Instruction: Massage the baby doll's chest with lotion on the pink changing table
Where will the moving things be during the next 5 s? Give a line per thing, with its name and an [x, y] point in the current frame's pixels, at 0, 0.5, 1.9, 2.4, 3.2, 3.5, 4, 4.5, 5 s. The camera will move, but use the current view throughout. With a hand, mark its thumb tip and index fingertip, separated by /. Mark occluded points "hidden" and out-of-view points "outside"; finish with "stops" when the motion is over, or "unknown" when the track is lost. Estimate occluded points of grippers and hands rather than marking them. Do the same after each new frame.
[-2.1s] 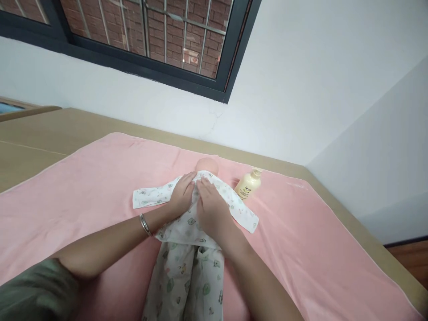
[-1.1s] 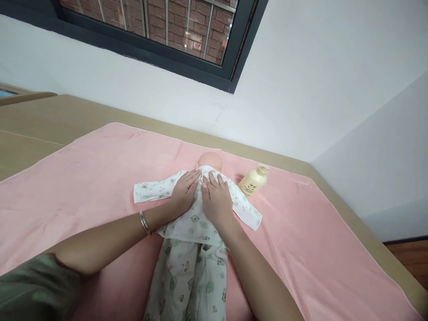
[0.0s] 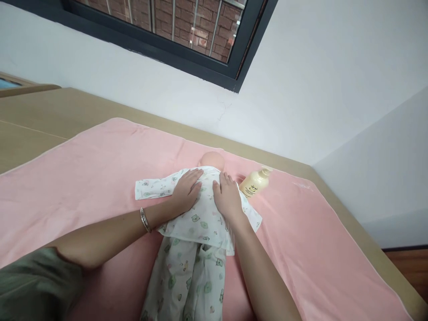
left hand: [199, 181]/[205, 172] [200, 187]/[205, 173] [209, 199]/[210, 182] [205, 182]/[208, 173] [209, 194]/[209, 180] [205, 183]/[203, 173] [205, 188]/[204, 176] [206, 191]/[207, 179] [205, 186]/[204, 175]
right hand: [216, 181]/[221, 172] [214, 184]/[220, 174] [215, 183]/[216, 177] [214, 187]/[213, 192] [215, 184]/[216, 181] [214, 185]/[215, 186] [214, 185]/[215, 187] [214, 183]/[217, 178] [212, 185]/[215, 178]

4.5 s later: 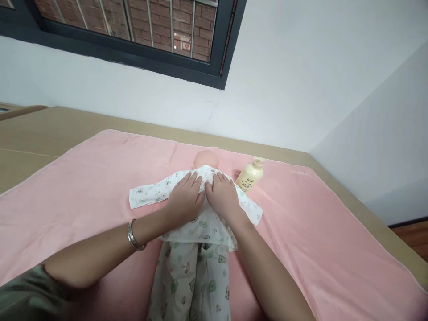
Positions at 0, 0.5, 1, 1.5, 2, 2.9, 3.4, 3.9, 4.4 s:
left hand: [202, 189]/[202, 178] [199, 185]/[199, 174] [197, 178]/[200, 172] [198, 181]/[201, 172] [200, 186]/[202, 176] [196, 176]/[199, 171] [202, 190]/[202, 178] [199, 181]/[198, 174] [200, 184]/[198, 174]
right hand: [208, 181]/[212, 176] [207, 183]/[210, 176] [200, 188]/[208, 176] [201, 185]/[208, 175] [206, 179]/[210, 172] [203, 185]/[208, 174] [208, 178]/[212, 174] [208, 184]/[209, 185] [208, 181]/[212, 175]

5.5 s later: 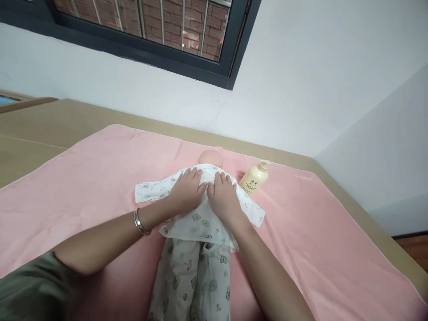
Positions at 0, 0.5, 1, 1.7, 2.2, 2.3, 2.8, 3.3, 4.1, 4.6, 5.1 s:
left hand: [204, 183]/[204, 173] [205, 189]/[203, 175] [202, 180]/[203, 171] [199, 179]/[202, 172] [201, 179]/[203, 171] [201, 179]/[203, 171] [237, 157]/[244, 163] [247, 152]/[255, 158] [214, 159]/[227, 162] [215, 161]/[233, 167] [208, 154]/[230, 153]
right hand: [210, 182]/[217, 173] [215, 177]/[215, 170] [214, 178]/[214, 170] [213, 180]/[211, 168] [211, 181]/[208, 172] [209, 182]/[206, 174] [258, 167]/[261, 154] [265, 168]/[261, 163] [264, 161]/[260, 163] [238, 160]/[237, 150] [208, 183]/[209, 146]

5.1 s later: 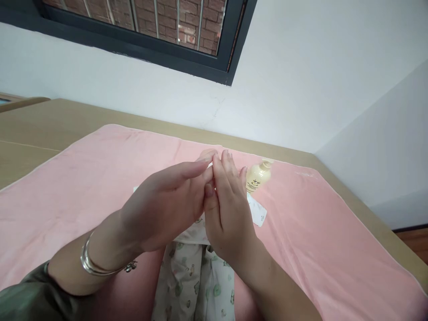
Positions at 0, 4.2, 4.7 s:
right hand: [209, 187]/[209, 148] [100, 296]/[159, 201] unknown

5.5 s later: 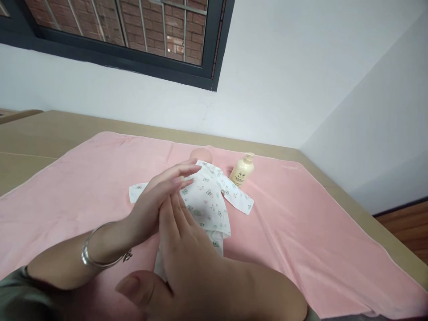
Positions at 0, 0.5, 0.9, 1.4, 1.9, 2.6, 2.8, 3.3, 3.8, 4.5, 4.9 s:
left hand: [183, 173]/[199, 167] [188, 160]/[193, 160] [188, 168]/[193, 165] [187, 174]/[194, 167] [188, 174]/[194, 167] [188, 174]/[195, 167] [188, 174]/[194, 168] [188, 174]/[194, 169] [187, 173]/[193, 167] stops
right hand: [99, 300]/[156, 178] [183, 182]/[184, 158] [198, 175]/[198, 166] [195, 176]/[198, 167] [198, 175]/[205, 165] [199, 174]/[206, 166] [199, 174]/[206, 165] [198, 175]/[206, 165] [196, 177]/[198, 167] [191, 185]/[189, 173] [200, 179]/[205, 169]

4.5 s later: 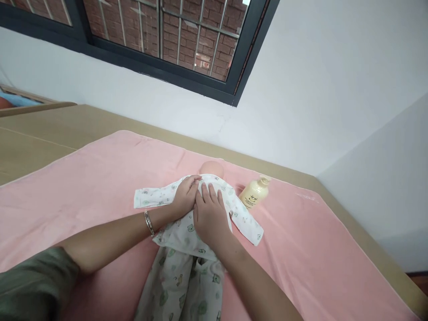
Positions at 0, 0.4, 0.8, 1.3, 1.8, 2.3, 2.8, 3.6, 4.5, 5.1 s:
left hand: [197, 181]/[202, 179] [197, 183]/[203, 179] [198, 183]/[203, 179] [198, 184]/[204, 179] [205, 192]/[208, 183] [208, 195]/[207, 187] [207, 189]/[203, 184] [206, 188]/[202, 188] [206, 185]/[202, 182] [207, 189]/[204, 186]
right hand: [197, 201]/[198, 186] [208, 195]/[215, 184] [207, 191]/[211, 179] [211, 189]/[216, 180] [211, 190]/[220, 181] [215, 190]/[217, 186] [214, 191]/[216, 190] [211, 196]/[213, 194] [217, 192]/[215, 199] [216, 190]/[214, 191]

